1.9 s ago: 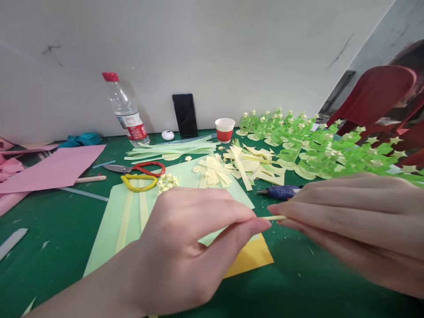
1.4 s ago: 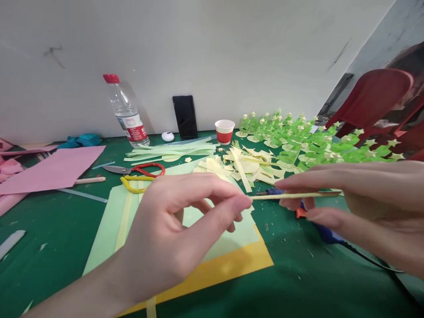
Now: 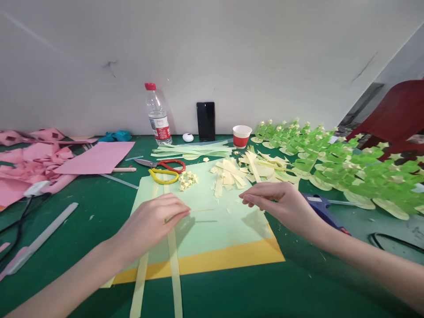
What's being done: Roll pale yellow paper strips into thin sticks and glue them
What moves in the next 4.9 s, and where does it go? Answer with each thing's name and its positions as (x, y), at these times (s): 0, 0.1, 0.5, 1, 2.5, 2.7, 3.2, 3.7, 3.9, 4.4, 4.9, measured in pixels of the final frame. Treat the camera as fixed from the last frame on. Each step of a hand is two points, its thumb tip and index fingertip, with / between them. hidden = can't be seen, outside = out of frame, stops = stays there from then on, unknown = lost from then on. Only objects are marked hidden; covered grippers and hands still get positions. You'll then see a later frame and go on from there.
thin rolled pale yellow paper stick: (197, 210) (189, 210) (184, 210) (178, 209) stops
pale yellow paper strip: hidden hidden hidden hidden (240, 158) (246, 162) (260, 223) (254, 227) (251, 224) (252, 246) (251, 241)
left hand: (187, 213)/(191, 219) (176, 207)/(180, 212) (195, 218)/(209, 212) (267, 260)/(264, 267) (263, 292)/(279, 303) (246, 221)/(254, 216) (249, 204)/(241, 225) (242, 203)/(238, 218) (251, 218)/(241, 234) (199, 160)/(199, 155) (196, 156)/(196, 151)
right hand: (243, 197)/(238, 209) (241, 199)/(244, 207) (241, 177)/(240, 168) (228, 174)/(231, 170) (231, 162)/(232, 163) (233, 159)/(232, 161) (237, 214)/(248, 231) (235, 223)/(252, 233) (243, 213)/(245, 213) (239, 224)/(246, 230) (239, 228)/(244, 230)

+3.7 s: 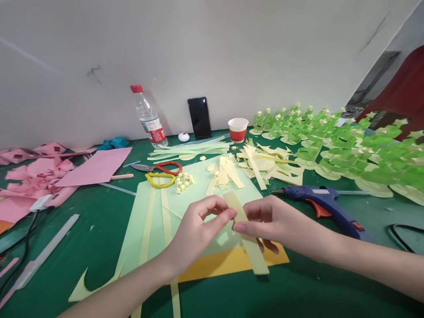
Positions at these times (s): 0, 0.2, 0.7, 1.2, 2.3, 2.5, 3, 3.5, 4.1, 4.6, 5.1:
pale yellow paper strip: (248, 233) (245, 229) (247, 254) (246, 248) (244, 240) (243, 235) stops
pale yellow paper circle: hidden hidden (215, 150) (215, 150) (215, 150) (215, 150) (219, 145) (228, 138) (225, 141) stops
bunch of light green paper strips: (189, 148) (189, 148) (189, 148) (190, 146) (197, 144) (196, 144) (192, 145) stops
left hand: (234, 206)/(231, 223) (245, 222)/(234, 241) (194, 159)/(194, 155) (192, 155)/(192, 150) (205, 143)/(205, 139) (207, 141)/(207, 136) (216, 149)/(217, 145) unknown
right hand: (224, 232)/(247, 239) (234, 219)/(239, 216) (234, 229)/(241, 235) (233, 233)/(240, 235) (237, 235)/(238, 233) (238, 231)/(239, 228) (238, 234)/(239, 232) (229, 229)/(230, 224) (239, 235)/(238, 233) (239, 235)/(239, 231) (240, 238)/(245, 234)

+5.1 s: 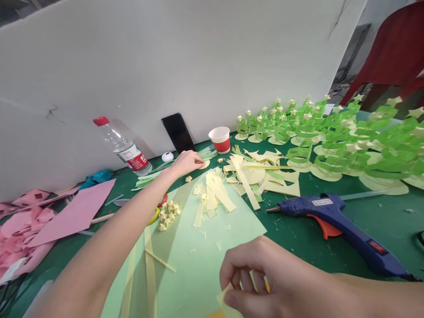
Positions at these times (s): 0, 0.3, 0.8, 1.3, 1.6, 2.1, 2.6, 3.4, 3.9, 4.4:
pale yellow paper strip: (231, 307) (231, 308) (230, 305) (232, 309) (241, 316) outside outside outside outside outside
pale yellow paper circle: (203, 163) (203, 163) (202, 162) (198, 168) (194, 174) (178, 194) stops
right hand: (228, 312)/(234, 307) (227, 302)/(229, 299) (226, 301)/(230, 296) (226, 301)/(227, 298) (218, 277)/(229, 286) outside outside outside outside outside

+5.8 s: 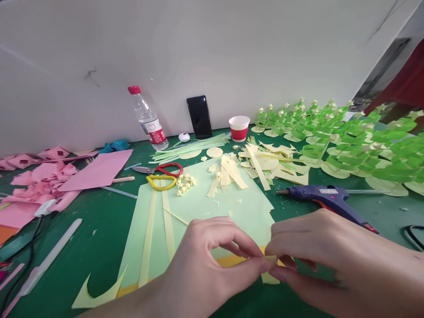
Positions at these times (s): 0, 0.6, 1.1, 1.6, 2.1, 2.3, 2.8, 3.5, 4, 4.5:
pale yellow paper strip: (270, 273) (265, 274) (267, 283) (261, 300) (256, 308) (253, 306) (246, 298) (246, 302) (258, 305) (256, 310)
left hand: (273, 260)/(267, 277) (270, 255)/(274, 269) (255, 238)/(271, 262) (280, 293)/(257, 285) (284, 314)/(249, 284) (286, 314)/(248, 285) (280, 278)/(272, 287) (283, 283)/(266, 272) (272, 261)/(282, 284) (286, 283)/(281, 286)
right hand: (280, 256)/(289, 286) (278, 251)/(280, 280) (280, 245)/(290, 272) (271, 244)/(271, 270) (269, 271)/(266, 290) (274, 279)/(274, 300) (275, 251)/(270, 272) (258, 245)/(263, 260) (267, 244)/(270, 261) (261, 251)/(276, 280)

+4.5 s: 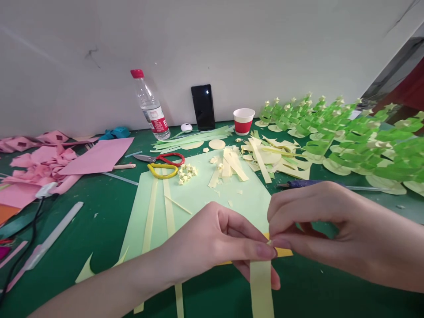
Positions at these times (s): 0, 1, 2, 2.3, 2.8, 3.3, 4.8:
pale yellow paper strip: (261, 284) (261, 281) (259, 281) (265, 281) (263, 278) (265, 264) (251, 185)
left hand: (292, 260)/(287, 263) (280, 242)/(287, 259) (291, 265)/(281, 257) (290, 258)/(294, 278) (295, 280)/(282, 274) (293, 260)/(289, 271) (273, 215)/(266, 199)
right hand: (266, 233)/(279, 260) (267, 222)/(272, 243) (271, 229)/(276, 243) (279, 229)/(282, 246) (278, 236)/(290, 257) (281, 226)/(288, 247) (269, 196)/(276, 220)

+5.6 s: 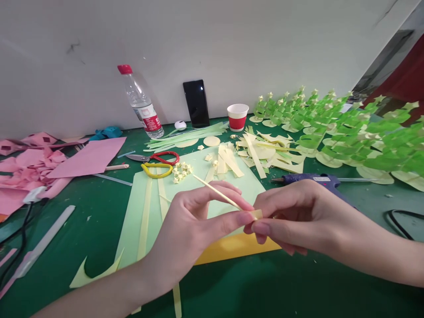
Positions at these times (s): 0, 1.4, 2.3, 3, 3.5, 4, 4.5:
pale yellow paper strip: (225, 197) (224, 215) (248, 189) (255, 199) (254, 195) (257, 189) (255, 189)
left hand: (252, 216)/(261, 219) (247, 216)/(252, 227) (218, 183)/(216, 219) (224, 194)/(224, 215) (218, 184)/(211, 207) (219, 183)/(212, 218) (214, 190)/(212, 204)
right hand: (245, 236)/(256, 256) (249, 214)/(251, 236) (277, 190)/(283, 215) (275, 202)/(281, 222) unknown

